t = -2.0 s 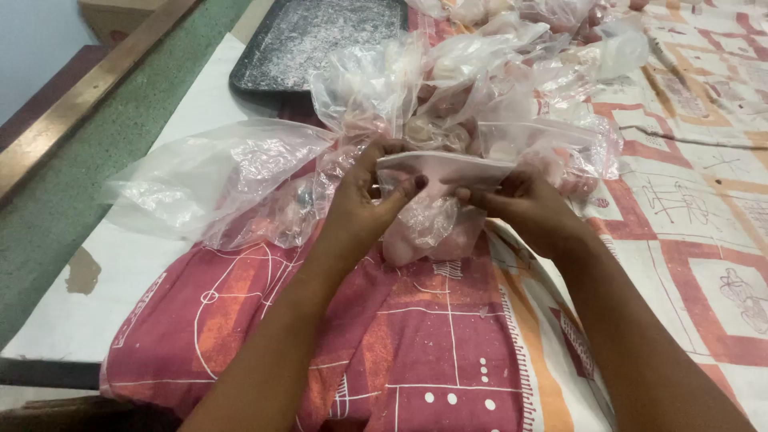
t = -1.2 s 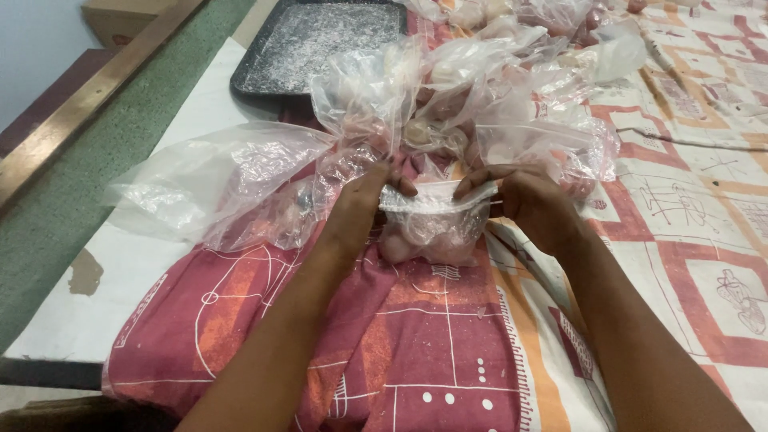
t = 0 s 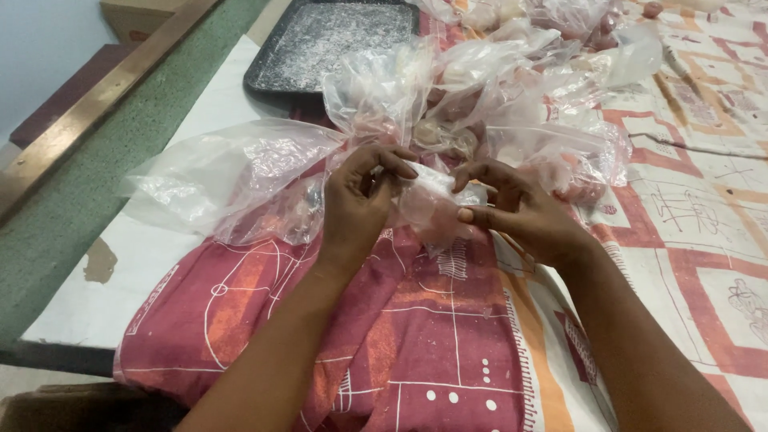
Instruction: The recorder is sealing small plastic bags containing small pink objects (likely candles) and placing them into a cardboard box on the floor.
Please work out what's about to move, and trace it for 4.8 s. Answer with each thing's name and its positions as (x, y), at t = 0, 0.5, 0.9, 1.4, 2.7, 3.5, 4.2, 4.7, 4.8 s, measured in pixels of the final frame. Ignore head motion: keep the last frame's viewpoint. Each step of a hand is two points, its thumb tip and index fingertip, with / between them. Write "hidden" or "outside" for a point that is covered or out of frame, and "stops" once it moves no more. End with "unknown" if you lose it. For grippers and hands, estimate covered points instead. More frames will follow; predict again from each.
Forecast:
small zip bag of pink candles: (432, 206) (443, 199) (463, 203) (443, 228) outside hidden hidden hidden hidden
small zip bag of pink candles: hidden hidden hidden hidden hidden (432, 220) (456, 219) (474, 210) (475, 214)
left hand: (395, 177)/(406, 170) (394, 177)/(416, 177) (474, 239)/(459, 152) (406, 273)/(412, 220) outside outside (445, 199)/(429, 174) (446, 189)/(448, 184) (460, 197)/(455, 187)
right hand: (462, 217)/(452, 189) (492, 180)/(484, 169) (500, 183)/(489, 173) (515, 193)/(467, 163) (199, 392)/(183, 382) (454, 205)/(447, 171) (468, 219)/(474, 189) (496, 171)/(492, 164) (493, 173)/(489, 168)

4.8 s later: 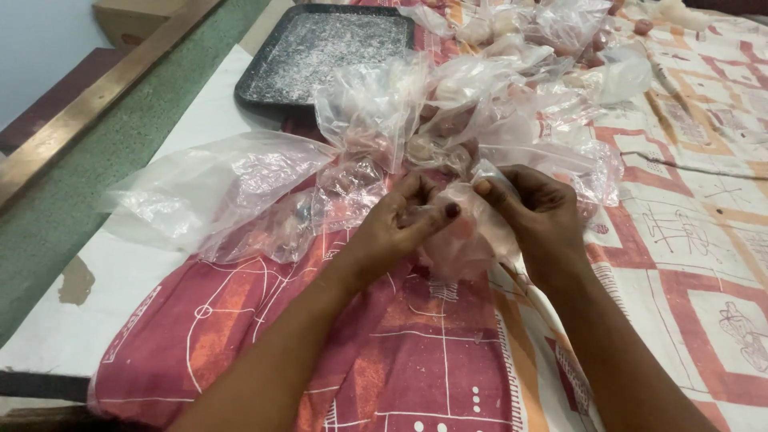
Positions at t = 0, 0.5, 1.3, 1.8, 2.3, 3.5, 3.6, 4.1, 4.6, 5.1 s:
small zip bag of pink candles: (466, 230) (442, 220) (442, 248) (450, 244) (448, 243) (448, 246) (449, 247) (447, 243) (449, 238) (449, 235)
left hand: (450, 214)/(446, 202) (455, 225)/(446, 179) (425, 197)/(433, 190) (421, 191)/(421, 180) (432, 193)/(430, 181) (450, 209)/(451, 188) (451, 210)/(451, 186) (443, 202)/(442, 183) (432, 192)/(434, 178) (413, 187)/(422, 174)
right hand: (485, 189)/(481, 184) (492, 189)/(477, 168) (474, 211)/(471, 192) (494, 204)/(486, 195) (481, 212)/(480, 179) (475, 207)/(477, 200) (475, 207)/(477, 200) (488, 201)/(491, 192) (496, 199)/(498, 194) (498, 188)/(496, 179)

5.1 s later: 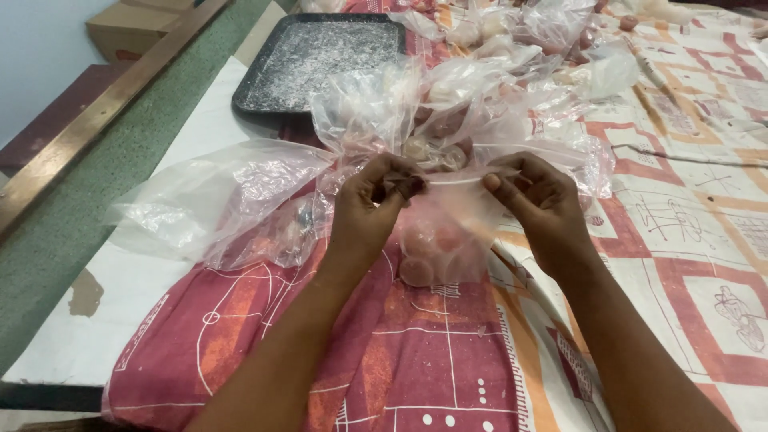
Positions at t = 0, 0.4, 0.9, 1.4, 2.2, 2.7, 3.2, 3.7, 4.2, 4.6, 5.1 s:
small zip bag of pink candles: (446, 233) (460, 232) (458, 230) (457, 234) (451, 236) (440, 239) (441, 242) (434, 246) (443, 241) (459, 236) (477, 271)
left hand: (409, 188)/(417, 175) (412, 190)/(414, 177) (405, 183)/(411, 188) (424, 200)/(424, 187) (402, 185)/(416, 198) (427, 203)/(427, 184) (410, 210)/(422, 206) (410, 221)/(403, 217) (425, 217)/(428, 210) (475, 255)/(442, 220) (475, 259)/(483, 249)
right hand: (492, 185)/(489, 176) (503, 194)/(499, 180) (526, 173)/(493, 185) (497, 199)/(487, 188) (491, 201)/(474, 195) (466, 219)/(458, 194) (472, 224)/(463, 217) (465, 259)/(449, 223) (470, 250)/(455, 216) (485, 219)/(477, 214) (482, 201)/(474, 207)

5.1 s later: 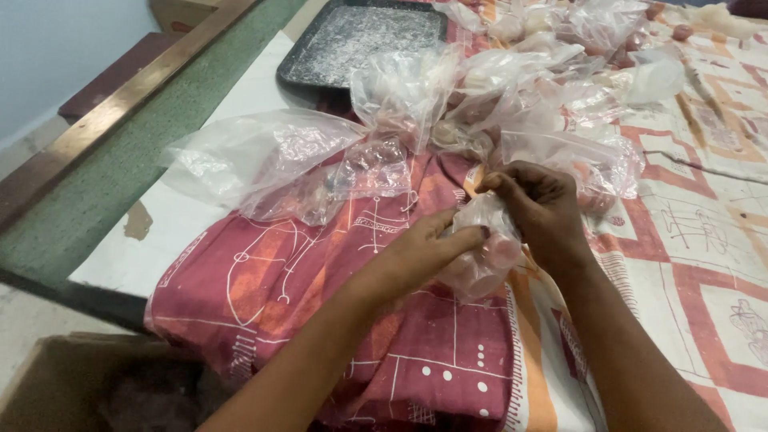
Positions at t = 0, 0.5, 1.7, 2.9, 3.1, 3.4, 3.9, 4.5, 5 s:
small zip bag of pink candles: (482, 246) (399, 244) (228, 393) hidden hidden hidden hidden hidden hidden
small zip bag with pink and white candles: (534, 151) (534, 151) hidden (566, 146) (563, 143) (553, 169) (518, 192) (503, 205) (506, 202)
left hand: (480, 232)/(491, 227) (396, 245)/(386, 215) (206, 393)/(209, 381) unknown
right hand: (494, 179)/(486, 186) (426, 218)/(422, 218) (203, 401)/(193, 392) (558, 182)/(601, 116) (553, 177)/(601, 122) (568, 155)/(565, 150) (570, 163)/(564, 169) (544, 183)/(542, 175) (541, 176)/(538, 169)

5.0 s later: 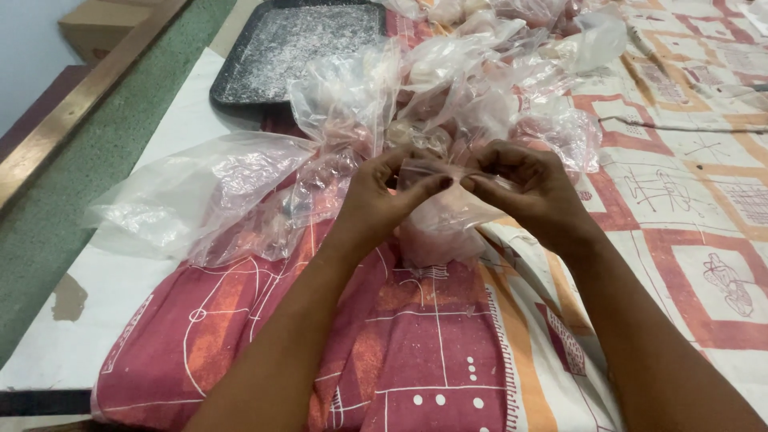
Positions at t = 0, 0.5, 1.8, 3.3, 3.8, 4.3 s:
small zip bag with pink and white candles: (442, 216) (436, 209) (427, 205) outside outside outside
left hand: (445, 183)/(438, 169) (430, 173)/(424, 154) (418, 158)/(416, 157) outside outside outside
right hand: (470, 187)/(467, 180) (469, 189)/(471, 180) (463, 182)/(448, 173) (175, 375)/(166, 349) outside outside

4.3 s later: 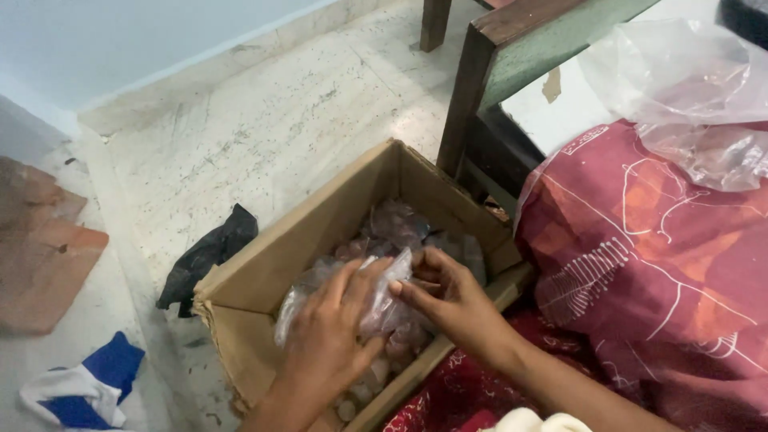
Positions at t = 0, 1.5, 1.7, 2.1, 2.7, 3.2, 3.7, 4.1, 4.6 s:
right hand: (396, 285)/(393, 270) outside outside outside outside outside outside outside outside

